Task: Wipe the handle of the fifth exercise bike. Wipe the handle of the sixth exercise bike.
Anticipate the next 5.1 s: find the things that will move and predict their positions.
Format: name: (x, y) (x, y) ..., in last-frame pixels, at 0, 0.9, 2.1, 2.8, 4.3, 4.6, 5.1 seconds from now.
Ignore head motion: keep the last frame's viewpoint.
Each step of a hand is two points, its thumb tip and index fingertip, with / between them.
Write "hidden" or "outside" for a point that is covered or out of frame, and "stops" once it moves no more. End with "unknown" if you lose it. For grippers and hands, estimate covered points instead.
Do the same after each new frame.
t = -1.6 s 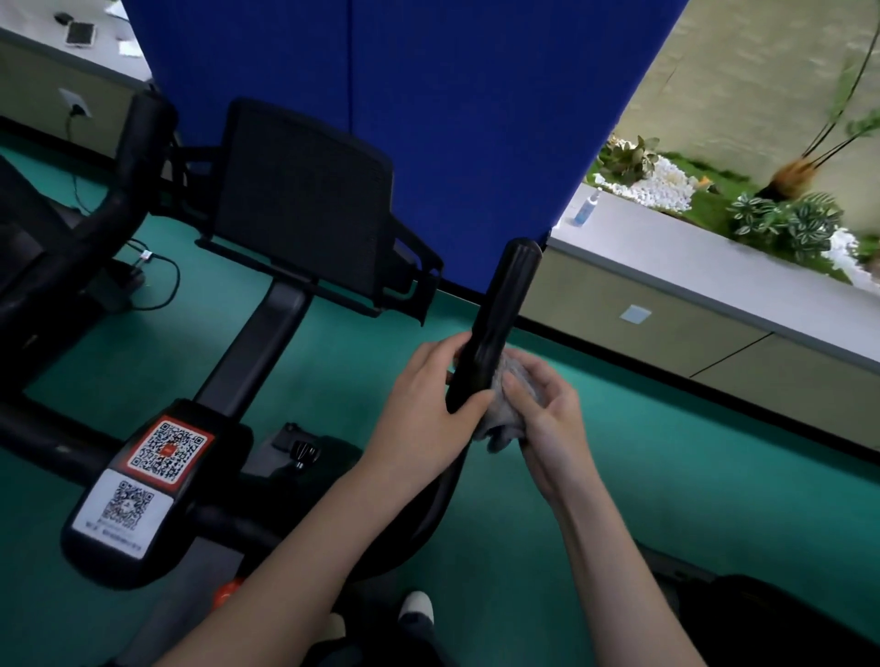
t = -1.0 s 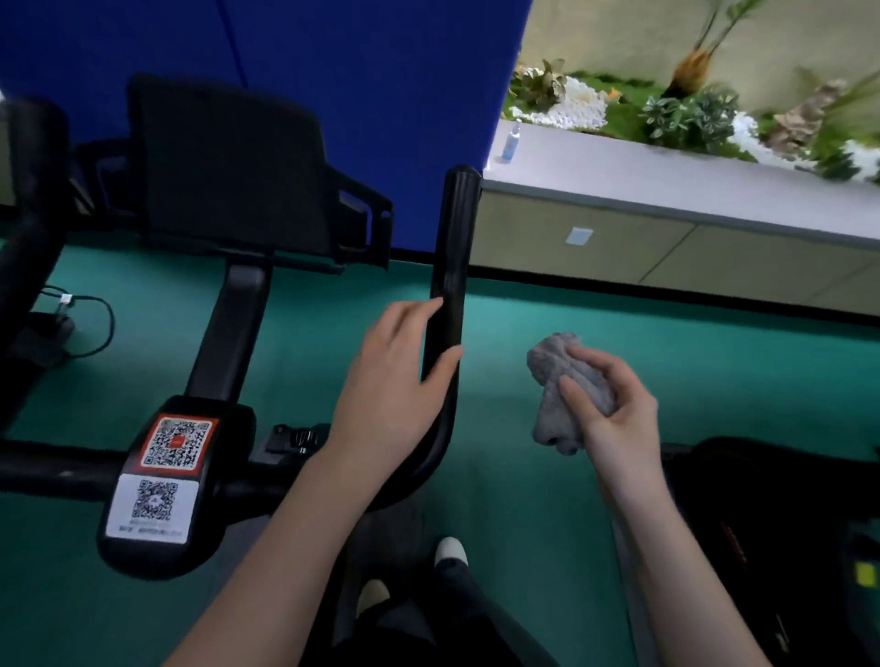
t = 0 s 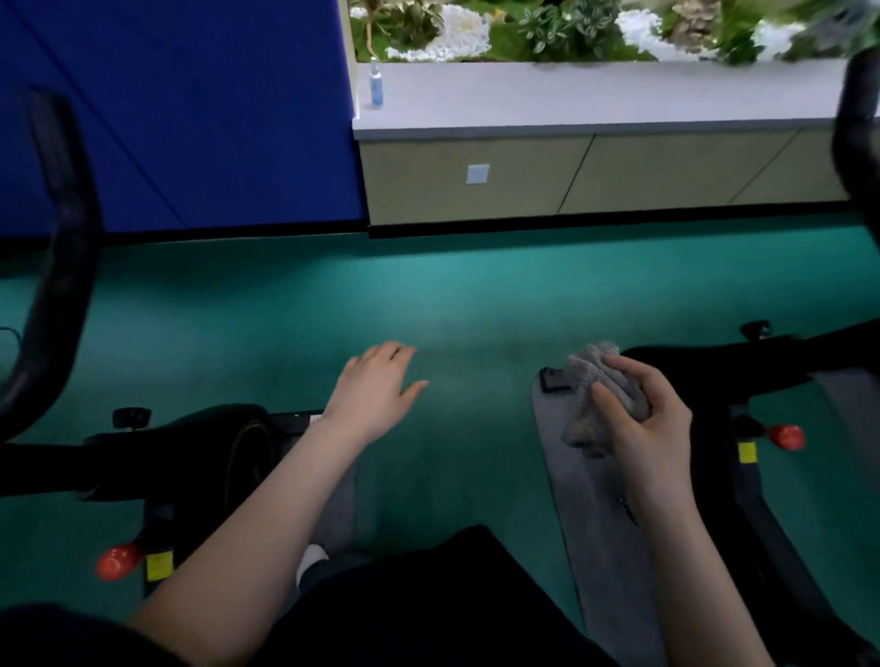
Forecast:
grey cleaning cloth: (600, 399) (512, 205) (399, 35) (216, 6) outside outside outside
left hand: (426, 378)/(412, 345) (401, 245)/(381, 225) (317, 89)/(289, 83) (193, 82)/(160, 92) outside outside outside
right hand: (595, 387)/(600, 362) (505, 206)/(505, 185) (394, 36)/(387, 24) (212, 10)/outside outside outside outside

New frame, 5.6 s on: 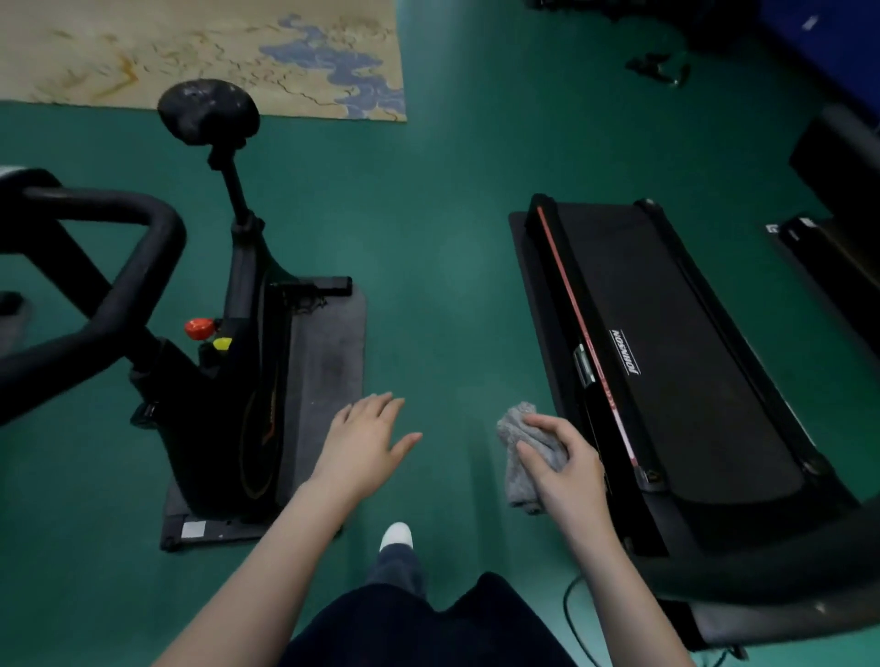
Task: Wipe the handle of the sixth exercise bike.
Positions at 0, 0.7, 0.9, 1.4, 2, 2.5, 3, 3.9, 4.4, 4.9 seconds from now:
grey cleaning cloth: (527, 455) (410, 263) (416, 214) (368, 183) (215, 151) (57, 141) (43, 168) outside outside outside
left hand: (419, 427)/(401, 389) (326, 313)/(293, 304) (346, 268)/(311, 264) (321, 251)/(279, 257) (226, 298)/(193, 321) (201, 363)/(172, 410) (137, 321)/(114, 396) (65, 346)/outside (86, 348)/outside (82, 351)/outside
right hand: (519, 447)/(519, 422) (403, 262)/(395, 246) (408, 214)/(397, 198) (363, 186)/(347, 172) (209, 158)/(187, 140) (58, 156)/(9, 130) (48, 181)/(3, 164) outside outside outside

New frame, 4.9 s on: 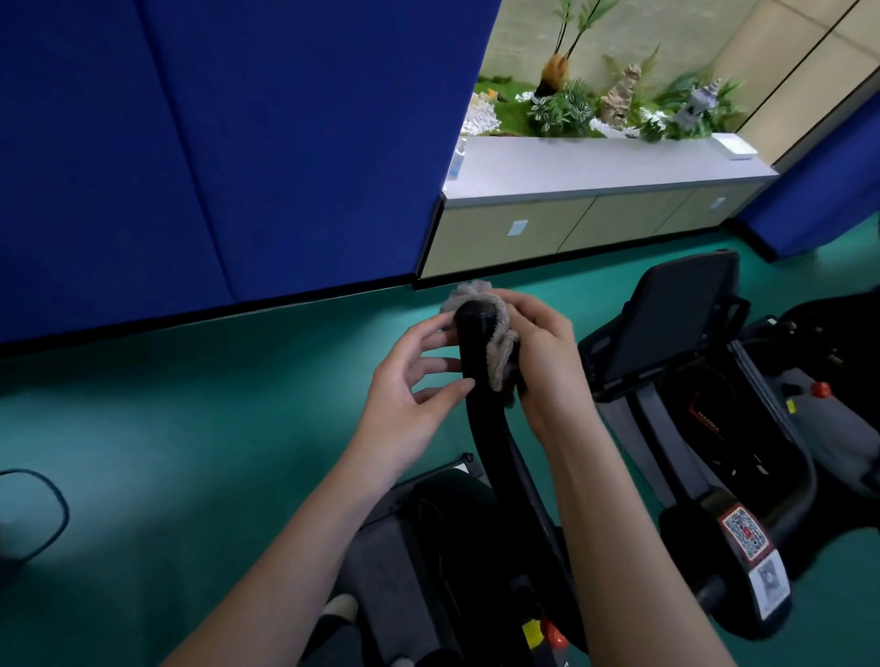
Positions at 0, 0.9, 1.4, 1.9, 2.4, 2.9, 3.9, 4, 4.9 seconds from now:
grey cleaning cloth: (495, 334) (521, 360) (486, 348) (448, 369) (445, 388) (503, 301) (485, 353) (488, 368) (489, 426)
left hand: (472, 383)/(462, 313) (473, 378)/(462, 317) (486, 415)/(468, 369) (498, 454)/(481, 417) (472, 459)/(457, 424) (488, 408)/(461, 354) (475, 390)/(463, 340) (469, 384)/(464, 336) (487, 371)/(466, 320)
right hand: (496, 308)/(475, 300) (509, 365)/(523, 325) (479, 352)/(468, 321) (446, 366)/(435, 348) (444, 392)/(431, 367) (521, 300)/(523, 267) (494, 344)/(462, 346) (495, 350)/(462, 354) (498, 420)/(506, 414)

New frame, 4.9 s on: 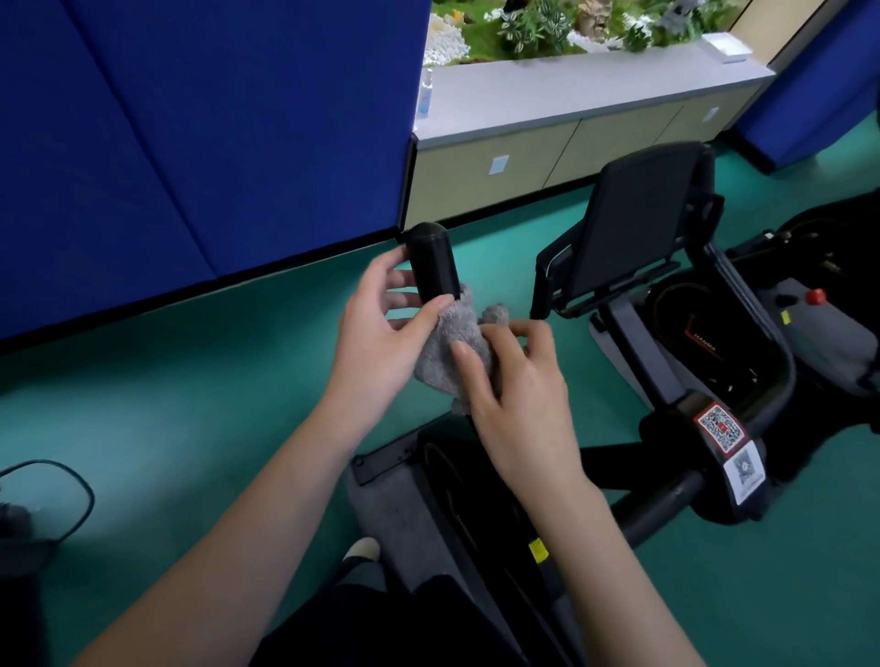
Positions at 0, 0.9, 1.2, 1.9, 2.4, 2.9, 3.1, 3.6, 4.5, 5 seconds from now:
grey cleaning cloth: (454, 352) (510, 442) (494, 410) (519, 464) (564, 502) (599, 509) (563, 448) (551, 471) (434, 506) (455, 450)
left hand: (446, 297)/(420, 246) (482, 364)/(482, 347) (479, 361)/(476, 352) (477, 362)/(474, 349) (480, 364)/(477, 350) (477, 367)/(477, 352) (479, 368)/(475, 354) (475, 364)/(472, 352) (468, 369)/(477, 347) (461, 370)/(477, 343)
right hand: (460, 343)/(472, 338) (530, 437)/(537, 453) (512, 407)/(514, 397) (543, 459)/(543, 456) (595, 519)/(599, 498) (621, 529)/(626, 506) (585, 445)/(577, 431) (557, 462)/(548, 488) (441, 518)/(451, 511) (470, 442)/(475, 464)

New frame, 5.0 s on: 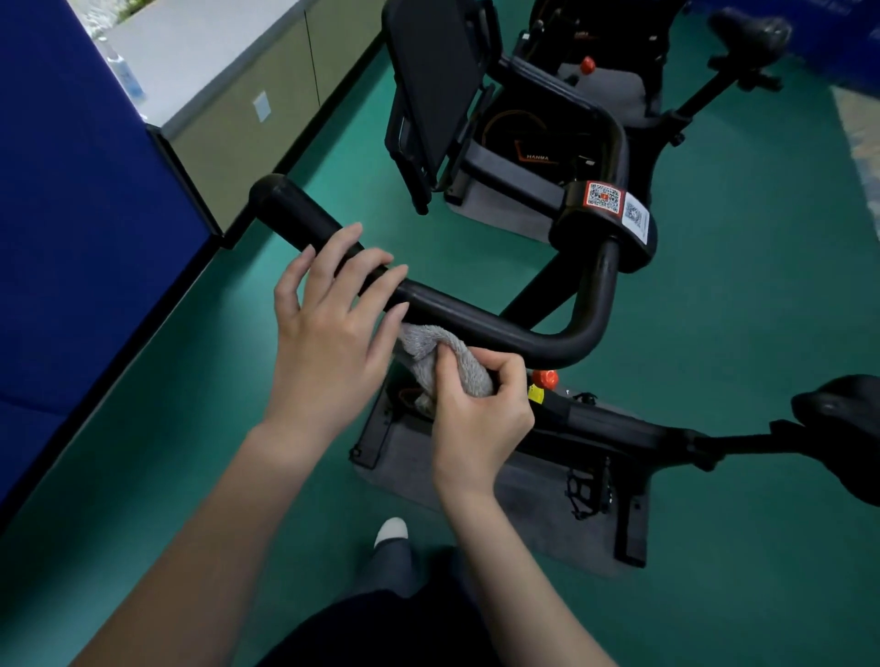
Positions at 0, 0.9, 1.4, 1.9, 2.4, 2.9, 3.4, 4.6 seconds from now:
grey cleaning cloth: (440, 362) (583, 370) (601, 350) (629, 311) (625, 300) (626, 285) (616, 251) (615, 341)
left hand: (396, 294)/(391, 262) (397, 293)/(388, 266) (399, 291)/(388, 265) (400, 288)/(389, 264) (402, 289)/(389, 267) (439, 285)/(425, 266) (537, 309)/(511, 312) (526, 301)/(511, 324)
right hand: (447, 347)/(463, 358) (602, 351)/(619, 361) (606, 340)/(626, 344) (626, 313)/(643, 301) (624, 307)/(631, 290) (622, 295)/(632, 277) (617, 255)/(625, 229) (605, 333)/(624, 319)

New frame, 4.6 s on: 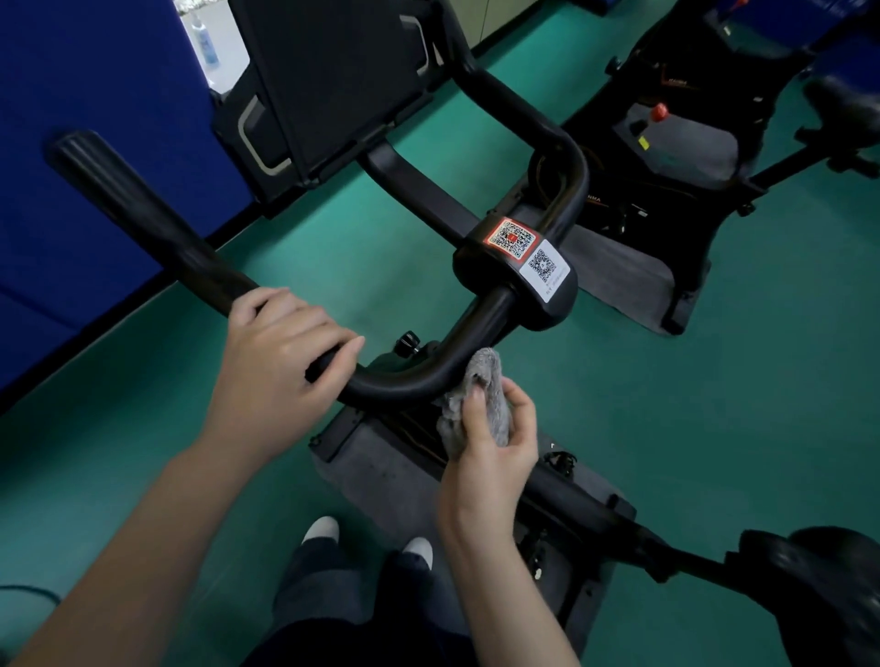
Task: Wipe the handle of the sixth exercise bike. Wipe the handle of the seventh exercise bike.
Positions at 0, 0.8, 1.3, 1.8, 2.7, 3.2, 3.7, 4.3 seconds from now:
grey cleaning cloth: (474, 402) (409, 441) (483, 265) (407, 344) (429, 334) (532, 432) (553, 656) outside
left hand: (354, 328)/(349, 349) (355, 330)/(347, 351) (355, 327)/(346, 348) (357, 336)/(348, 349) (356, 345)/(345, 353) (390, 376)/(389, 352) (458, 562)/(481, 514) outside/(547, 645)
right hand: (471, 389)/(487, 379) (402, 432)/(423, 419) (491, 276)/(477, 247) (410, 353)/(380, 339) (450, 339)/(414, 317) (520, 441)/(524, 414) (541, 649)/(559, 637) outside

